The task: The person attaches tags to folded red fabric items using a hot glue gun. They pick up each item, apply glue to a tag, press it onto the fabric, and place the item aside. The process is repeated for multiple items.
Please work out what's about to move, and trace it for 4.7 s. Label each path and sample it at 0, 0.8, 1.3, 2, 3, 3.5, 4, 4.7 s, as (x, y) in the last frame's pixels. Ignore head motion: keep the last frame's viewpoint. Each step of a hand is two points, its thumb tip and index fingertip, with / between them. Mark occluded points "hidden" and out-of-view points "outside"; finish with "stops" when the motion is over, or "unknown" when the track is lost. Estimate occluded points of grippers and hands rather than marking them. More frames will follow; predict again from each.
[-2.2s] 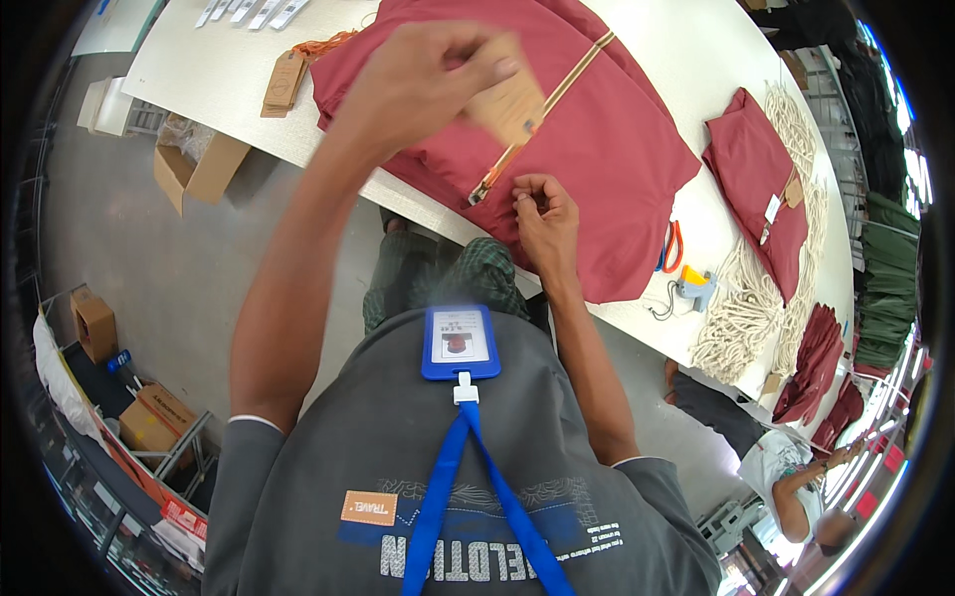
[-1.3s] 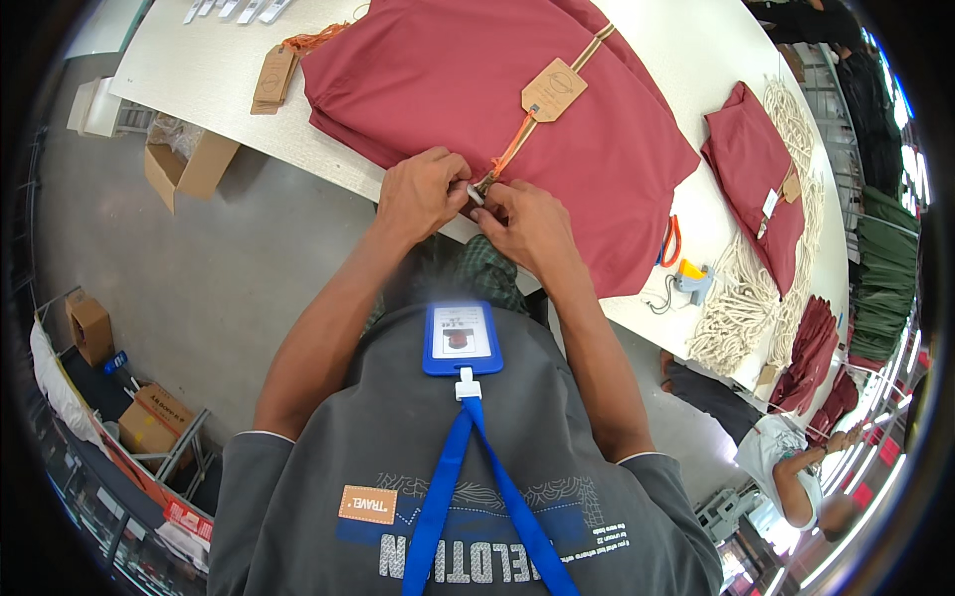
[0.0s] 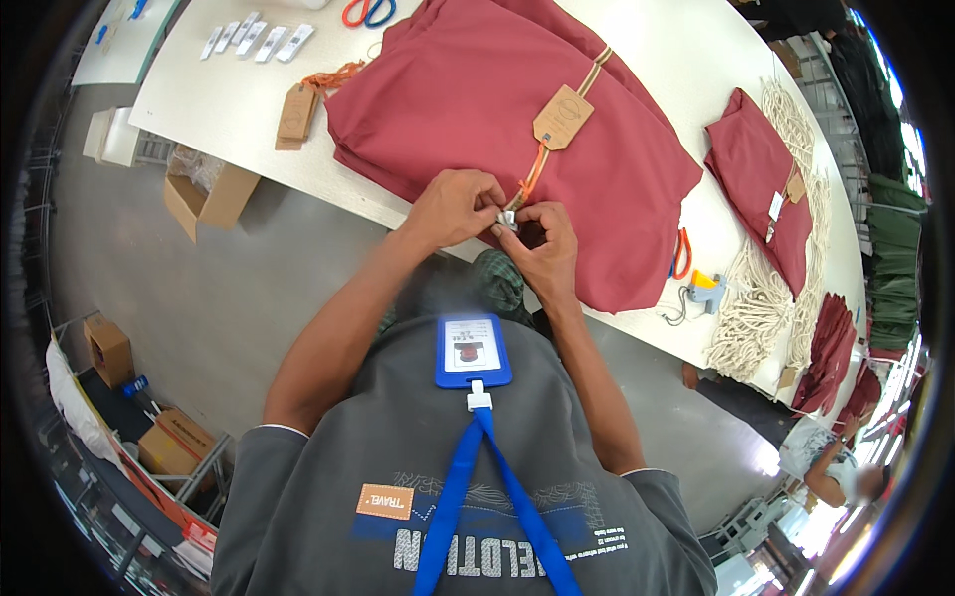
white barcode label: (251, 37) (251, 37) (251, 37) (254, 38) (435, 171) (524, 225) (566, 264) (672, 233)
grey tagging gun with yellow trigger: (706, 291) (706, 291) (706, 291) (706, 291) (706, 291) (707, 289) (702, 279) (678, 294)
left hand: (491, 207)/(495, 199) (299, 111)/(288, 105) (263, 69)/(249, 65) (261, 58)/(249, 55) (415, 176)/(438, 147) (467, 207)/(481, 203) (514, 235)/(516, 232) (622, 210)/(625, 196)
right hand: (509, 223)/(522, 223) (536, 262)/(535, 254) (509, 262)/(512, 255) (496, 271)/(498, 265) (430, 174)/(440, 171) (697, 280)/(691, 308) (688, 267)/(692, 301) (676, 292)/(663, 267)

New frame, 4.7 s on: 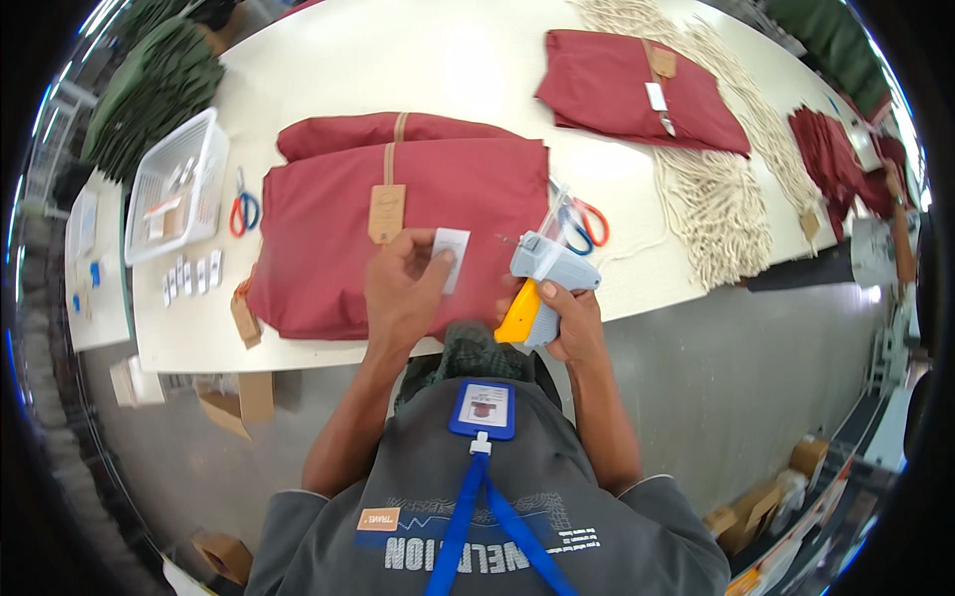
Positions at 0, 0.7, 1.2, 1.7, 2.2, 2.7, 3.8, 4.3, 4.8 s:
white barcode label: (449, 258) (433, 270) (436, 273) (449, 282) (418, 323) (403, 331) (404, 341) stops
grey tagging gun with yellow trigger: (540, 283) (498, 288) (502, 295) (500, 300) (467, 330) (450, 335) (450, 341) stops
left hand: (444, 256)/(441, 242) (438, 261)/(438, 250) (442, 268)/(443, 258) (454, 282)/(456, 264) (416, 326)/(413, 316) (397, 317)/(387, 315) (397, 326)/(393, 323) (397, 326)/(388, 320) (404, 321)/(394, 318)
right hand: (541, 281)/(526, 266) (513, 261)/(475, 273) (514, 267)/(476, 280) (510, 267)/(478, 279) (471, 304)/(449, 321) (452, 304)/(438, 332) (448, 313)/(435, 337) stops

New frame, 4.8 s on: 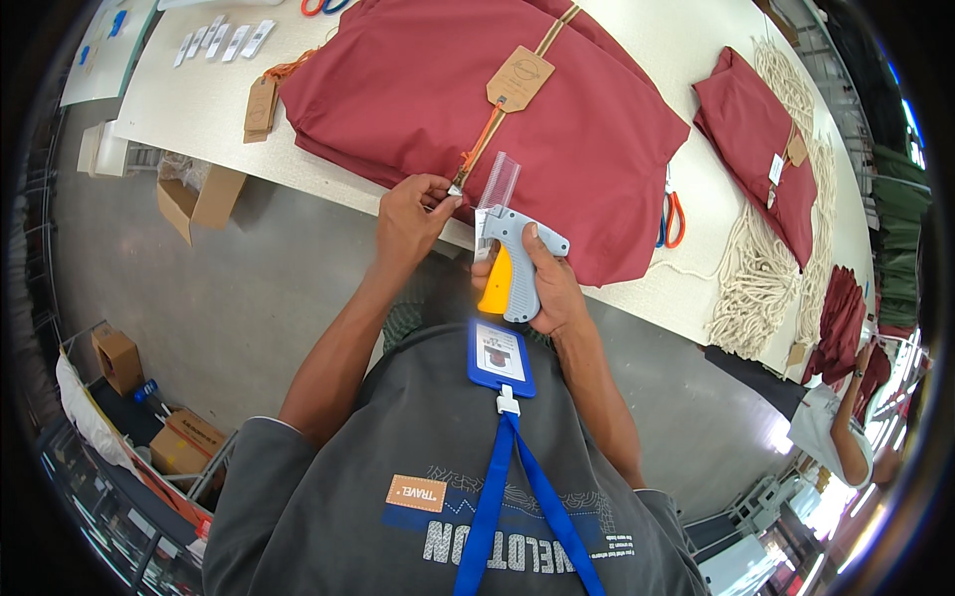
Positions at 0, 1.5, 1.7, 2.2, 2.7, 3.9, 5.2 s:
white barcode label: (482, 232) hidden (482, 235) (473, 229) (469, 227) (443, 234) (452, 241)
grey tagging gun with yellow trigger: (515, 255) hidden (515, 256) (507, 246) (501, 247) (458, 268) (467, 274)

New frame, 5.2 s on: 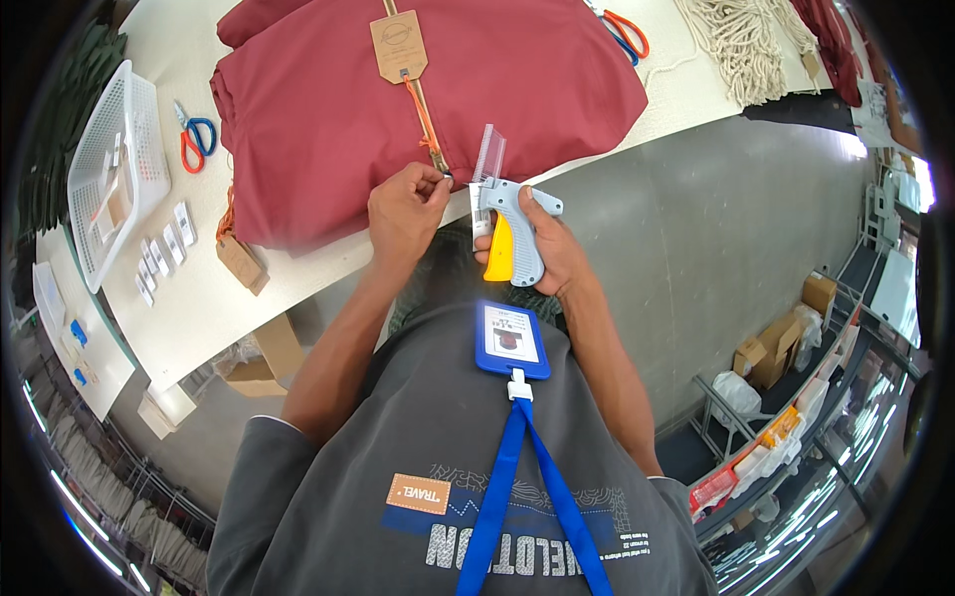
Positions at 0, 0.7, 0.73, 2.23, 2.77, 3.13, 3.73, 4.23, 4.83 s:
white barcode label: (479, 210) (477, 189) (479, 188) (484, 204) stops
grey tagging gun with yellow trigger: (515, 223) (518, 192) stops
left hand: (444, 179)/(436, 181) (438, 176)/(436, 187) (440, 176)/(437, 187) (436, 193)/(438, 195) stops
right hand: (524, 185)/(486, 209) (520, 147)/(481, 182) (521, 144)/(483, 180) (505, 147)/(484, 195) stops

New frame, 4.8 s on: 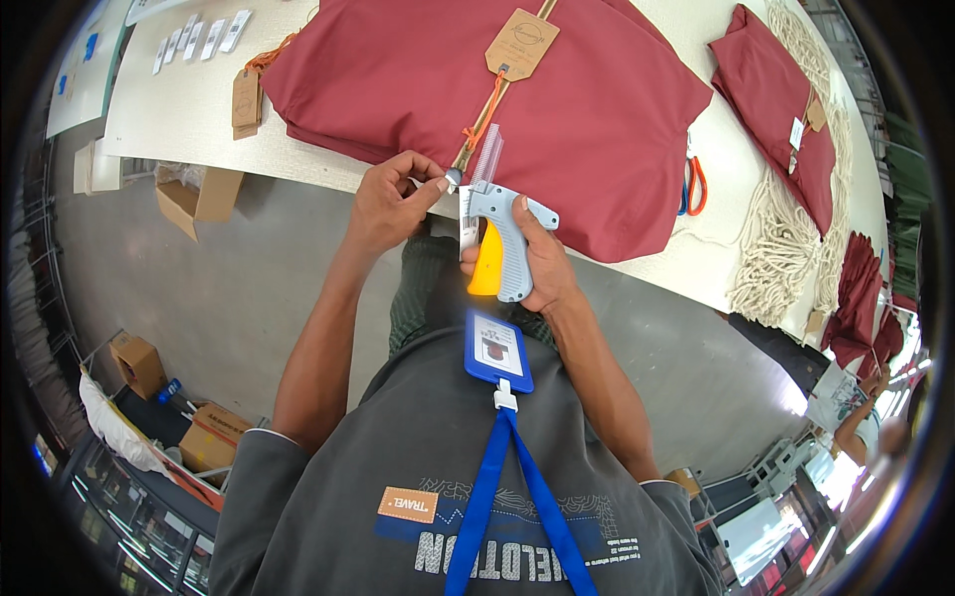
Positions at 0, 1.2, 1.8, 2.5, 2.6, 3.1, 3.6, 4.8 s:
white barcode label: (469, 218) (456, 217) (459, 222) (459, 225) (459, 225) (452, 222) (449, 226) hidden
grey tagging gun with yellow trigger: (506, 232) (494, 231) (494, 234) (496, 236) (494, 236) (484, 230) (484, 222) (719, 278)
left hand: (443, 183)/(438, 181) (437, 191)/(432, 187) (443, 203)/(440, 193) (438, 198)/(433, 194) (438, 200)/(433, 194) (438, 208)/(439, 197) (442, 196)/(442, 190) (408, 167)/(415, 168)
right hand: (526, 193)/(474, 214) (514, 199)/(461, 217) (524, 201)/(468, 225) (523, 205)/(469, 229) (522, 204)/(468, 228) (513, 196)/(460, 222) (512, 186)/(463, 221) (733, 276)/(724, 263)

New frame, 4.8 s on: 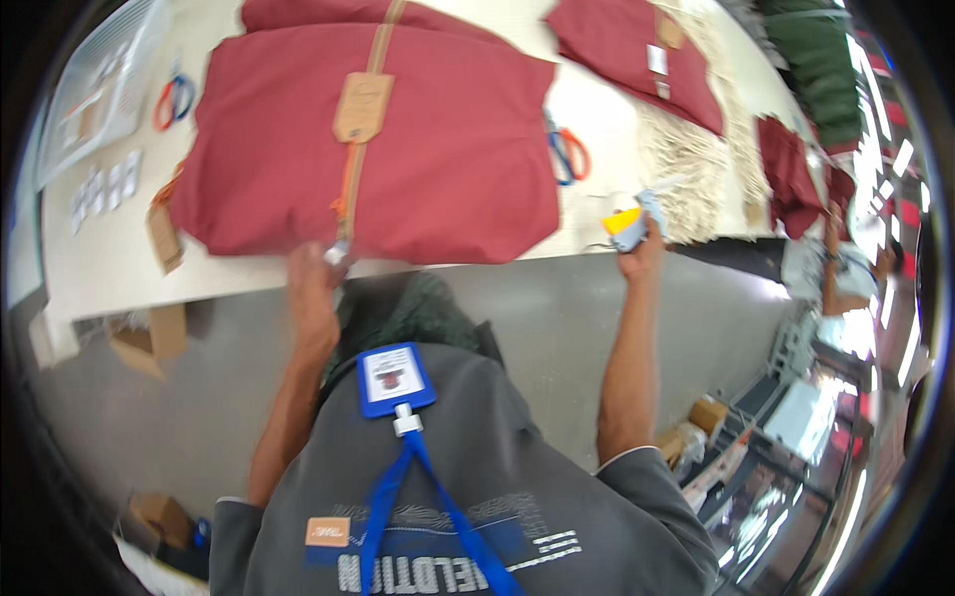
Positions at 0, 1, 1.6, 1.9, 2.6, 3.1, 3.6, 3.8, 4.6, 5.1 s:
red zippered garment: (366, 142) (366, 142) (366, 142) (376, 144) (375, 146) (378, 137) (377, 137) (375, 137) (453, 178) outside
brown cardboard hang tag: (363, 107) (363, 107) (363, 107) (363, 107) (363, 107) (363, 107) (363, 107) (363, 107) (362, 117) (601, 36)
white barcode label: hidden (360, 166) (342, 167) (342, 167) (342, 167) (342, 167) (342, 167) (342, 167) (313, 139) (584, 52)
grey tagging gun with yellow trigger: (634, 222) (623, 197) stops
left hand: (312, 248)/(321, 246) (345, 150)/(354, 160) (311, 198)/(313, 177) (291, 207)/(300, 193) (285, 254)/(295, 261) (291, 207)/(298, 212) (292, 236)/(302, 240) (284, 249)/(294, 256) (126, 203)/(147, 175) outside
right hand: (647, 214)/(636, 206) (634, 200)/(632, 201) (544, 235)/(531, 239) (537, 221)/(536, 232) (576, 167)/(584, 190) (565, 207)/(554, 209) (591, 184)/(563, 172) (554, 167)/(554, 168) (734, 181)/(733, 158) (826, 103)/(821, 98)

